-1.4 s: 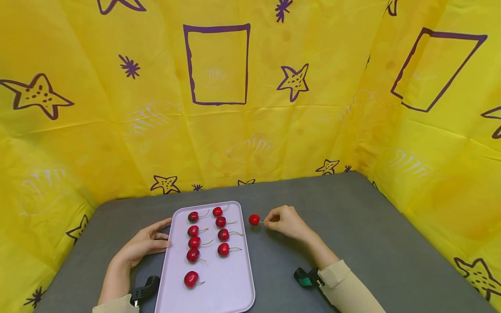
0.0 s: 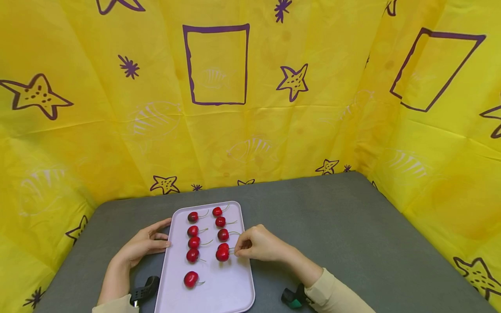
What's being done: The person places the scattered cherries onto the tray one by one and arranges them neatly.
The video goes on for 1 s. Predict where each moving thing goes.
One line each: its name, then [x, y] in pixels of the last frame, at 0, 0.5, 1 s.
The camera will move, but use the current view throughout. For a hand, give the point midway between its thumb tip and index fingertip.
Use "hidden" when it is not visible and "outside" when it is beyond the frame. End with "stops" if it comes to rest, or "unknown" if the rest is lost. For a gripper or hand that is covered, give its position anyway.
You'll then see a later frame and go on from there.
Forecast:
red cherry with stem: [222, 255] [219, 265] [220, 267]
right hand: [233, 257] [230, 266] [231, 268]

